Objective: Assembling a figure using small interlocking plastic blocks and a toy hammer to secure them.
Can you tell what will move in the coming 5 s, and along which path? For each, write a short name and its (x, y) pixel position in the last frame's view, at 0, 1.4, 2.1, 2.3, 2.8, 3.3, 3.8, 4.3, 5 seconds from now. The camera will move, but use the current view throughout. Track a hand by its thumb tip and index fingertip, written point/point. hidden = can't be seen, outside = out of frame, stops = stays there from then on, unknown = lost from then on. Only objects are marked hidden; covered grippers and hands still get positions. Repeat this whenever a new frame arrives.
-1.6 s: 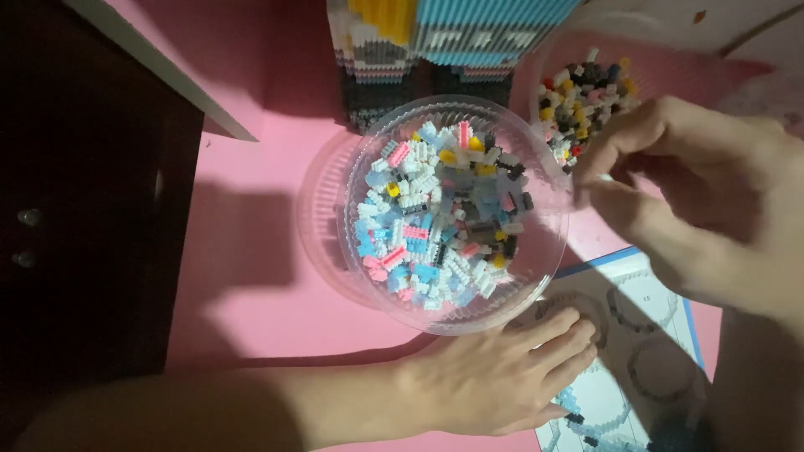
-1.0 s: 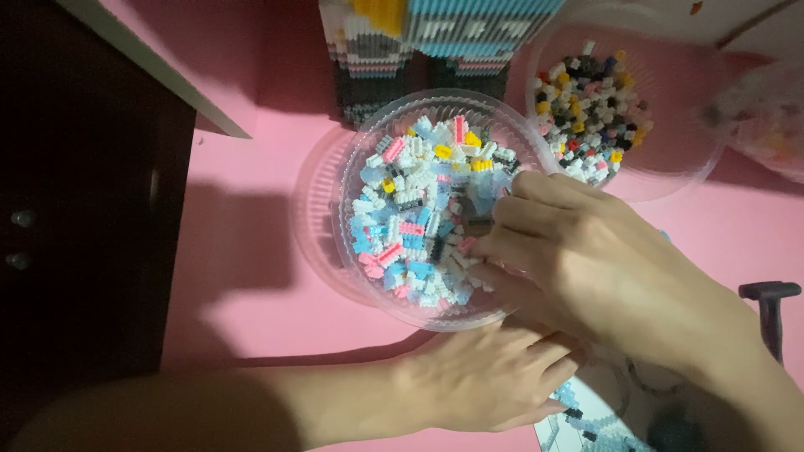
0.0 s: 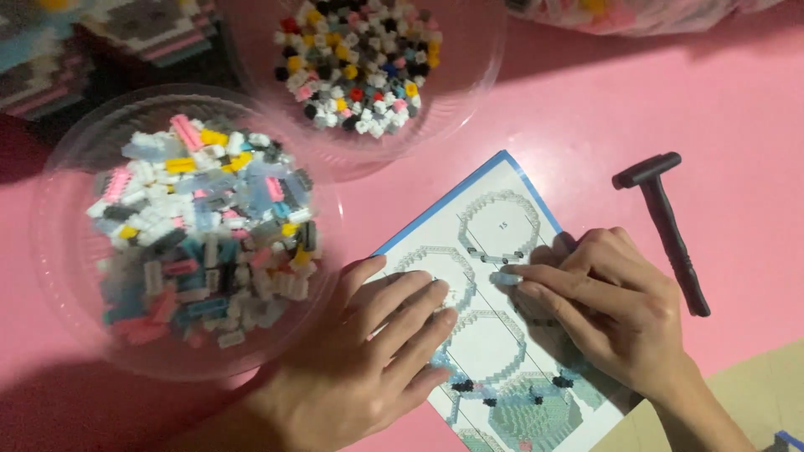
ring-shaped block assembly: (484, 383) (484, 383) (455, 369) (448, 368) (433, 371) (407, 365) (403, 363) stops
small white block: (505, 279) (487, 306) (483, 297) (479, 298) (475, 296) (476, 298) (473, 287) (469, 284) (466, 284)
left hand: (457, 367)/(449, 316) (471, 432)/(452, 384) (439, 345)/(440, 313) (419, 324)/(430, 308) (435, 285)/(432, 273) (415, 277)/(431, 264) (416, 273)/(431, 254) stops
right hand: (531, 292)/(525, 267) (507, 316)/(499, 295) (489, 306)/(499, 292) (480, 315)/(492, 284) (486, 310)/(473, 279) (474, 322)/(473, 284) (480, 302)/(474, 275) (473, 298)/(469, 272) (466, 295)/(467, 269)

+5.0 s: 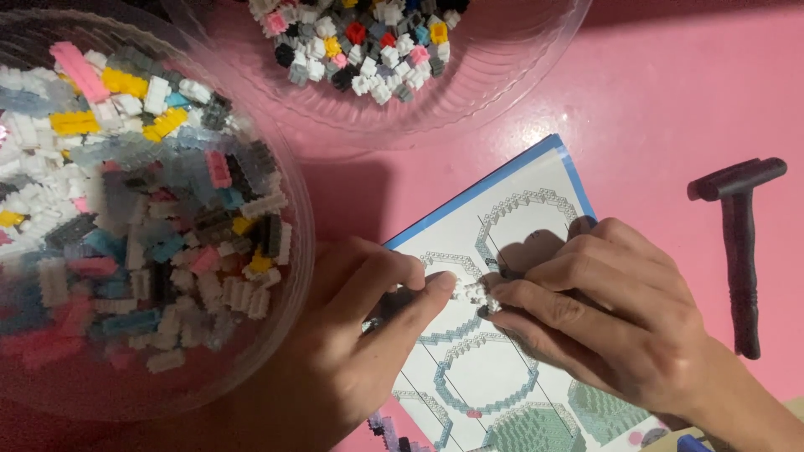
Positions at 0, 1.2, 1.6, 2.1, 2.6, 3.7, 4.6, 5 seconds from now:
black toy hammer: (740, 250) (740, 250) (791, 245) (578, 357) (673, 310) (746, 196) stops
ring-shaped block assembly: (397, 395) (395, 419) (399, 416) (394, 422) (397, 415) (419, 386) (414, 390) (411, 392)
small white block: hidden (595, 317) (595, 317) (595, 317) (595, 317) hidden (536, 329) (517, 323)
left hand: (426, 284)/(448, 271) (393, 285)/(442, 283) (395, 301)/(448, 281) (408, 304)/(454, 282) (404, 300)/(454, 278) (429, 296)/(460, 278) (437, 300)/(461, 285) (447, 298)/(465, 283)
right hand: (491, 317)/(497, 285) (744, 306)/(793, 298) outside (662, 446)/(636, 438) (730, 396)/(690, 408) (605, 326)/(603, 301) (537, 363)/(534, 312) (522, 343)/(525, 321)

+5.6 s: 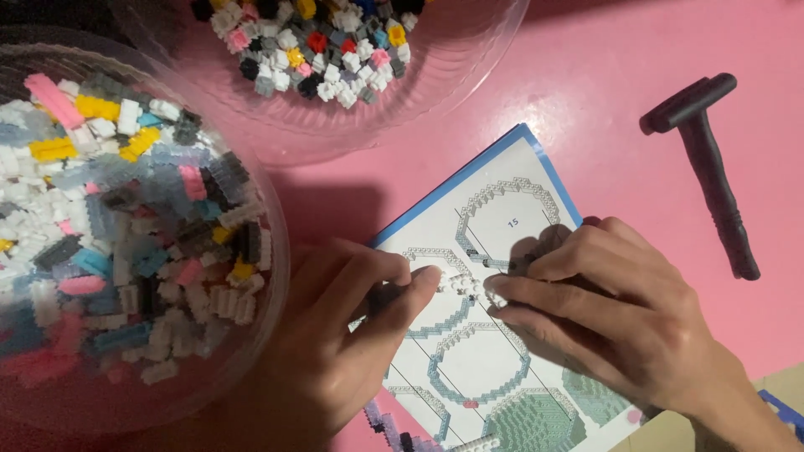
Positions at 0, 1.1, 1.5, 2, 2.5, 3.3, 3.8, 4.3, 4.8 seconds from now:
black toy hammer: (710, 171) (710, 171) (710, 171) (710, 171) (731, 204) (585, 361) (746, 201) (748, 210) (748, 210)
ring-shaped block assembly: (393, 383) (385, 377) (386, 376) (386, 379) (389, 402) (397, 410) (445, 405) (466, 377) (464, 341)
left hand: (418, 289)/(435, 281) (418, 279)/(425, 275) (426, 288)/(429, 267) (412, 285)/(429, 274) (400, 273)/(424, 284) (411, 309)/(432, 282) (429, 321)/(439, 282) (467, 387)/(469, 346) (471, 374)/(436, 331)
right hand: (498, 325)/(494, 283) (487, 315)/(489, 286) (486, 311)/(487, 283) (540, 324)/(564, 253) (803, 294)/(790, 303) (613, 404)/(611, 380) (734, 248)/(783, 242) (474, 306)/(469, 252) (503, 293)/(484, 247)

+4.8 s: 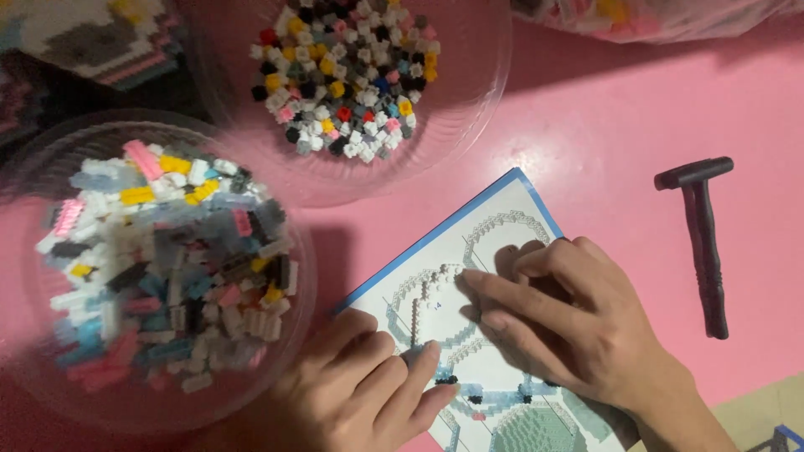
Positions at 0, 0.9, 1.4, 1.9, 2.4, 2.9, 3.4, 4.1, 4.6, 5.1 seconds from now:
left hand: (465, 389)/(434, 349) (456, 371)/(443, 353) (455, 371)/(440, 352) (452, 353)/(422, 281) (445, 349)/(428, 280) (441, 346)/(426, 282) (436, 354)/(425, 287) (441, 346)/(427, 283) (436, 349)/(425, 285) (434, 345)/(425, 286)
right hand: (492, 315)/(474, 275) (487, 329)/(463, 283) (469, 337)/(446, 294) (466, 344)/(445, 297) (472, 334)/(451, 285) (510, 283)/(491, 243) (495, 283)/(479, 244) (511, 275)/(492, 237) (496, 278)/(485, 242) (479, 283)/(477, 236)

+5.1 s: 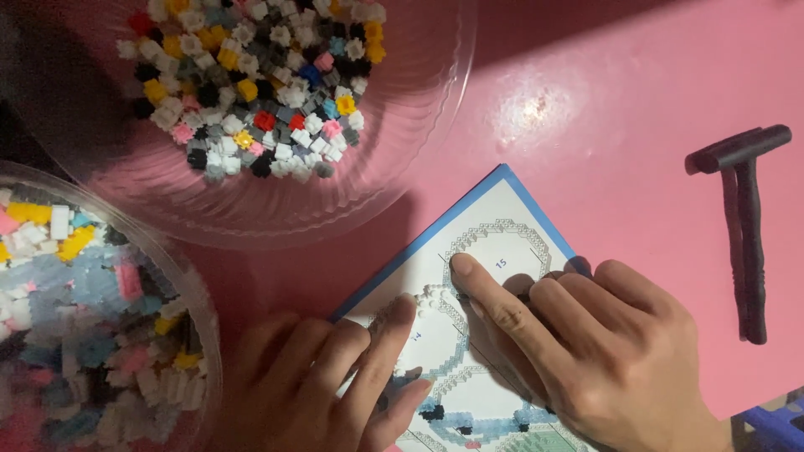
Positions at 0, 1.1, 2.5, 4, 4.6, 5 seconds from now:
ring-shaped block assembly: (447, 383) (450, 383) outside hidden outside outside
left hand: (420, 372)/(404, 307) (425, 371)/(407, 304) (374, 411)/(350, 405) (386, 406)/(399, 370) (399, 367)/(419, 344) (404, 367)/(415, 345)
right hand: (469, 298)/(460, 251) (497, 284)/(480, 242) (471, 449)/(505, 431) outside (527, 393)/(499, 354) (501, 381)/(492, 359)

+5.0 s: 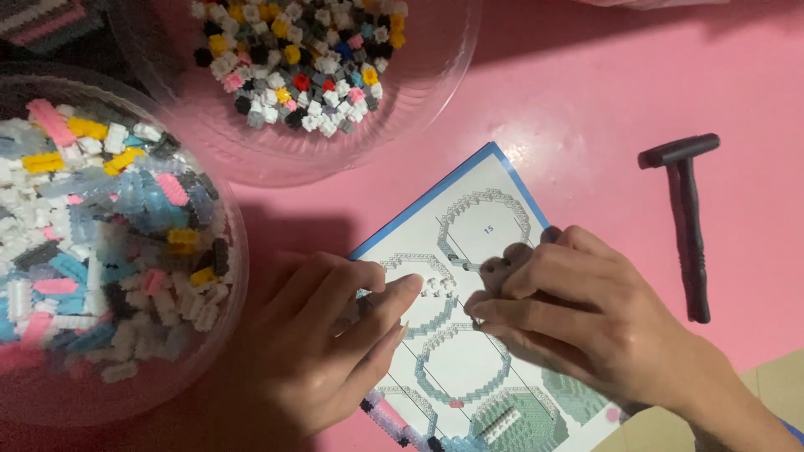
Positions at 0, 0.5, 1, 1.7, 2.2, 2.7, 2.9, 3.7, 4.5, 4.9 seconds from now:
black toy hammer: (687, 220) (687, 220) (687, 220) (687, 220) (687, 220) (687, 220) (685, 220) (565, 345) (608, 229) (608, 229)
ring-shaped block assembly: (392, 383) (385, 378) (374, 378) (372, 377) (370, 377) (368, 385) (368, 392) (366, 419) (357, 432) outside
small white block: (477, 318) (467, 301) (468, 305) (456, 303) (448, 302) (455, 307) (455, 307) (455, 307) (455, 307) hidden
left hand: (402, 312)/(415, 286) (402, 303)/(413, 283) (382, 296)/(409, 283) (399, 291)/(405, 283) (376, 288)/(407, 278) (362, 291)/(406, 289) (367, 302)/(408, 291) (373, 325)/(407, 298) (362, 325)/(384, 306) (341, 311)/(343, 322)
right hand: (483, 329)/(477, 309) (474, 362)/(471, 292) (471, 333)/(459, 286) (467, 326)/(451, 282) (452, 318)/(450, 294) (583, 300)/(605, 261) (686, 266)/(716, 253) (601, 381)/(590, 346) (638, 243)/(667, 223) (84, 371)/(77, 340)

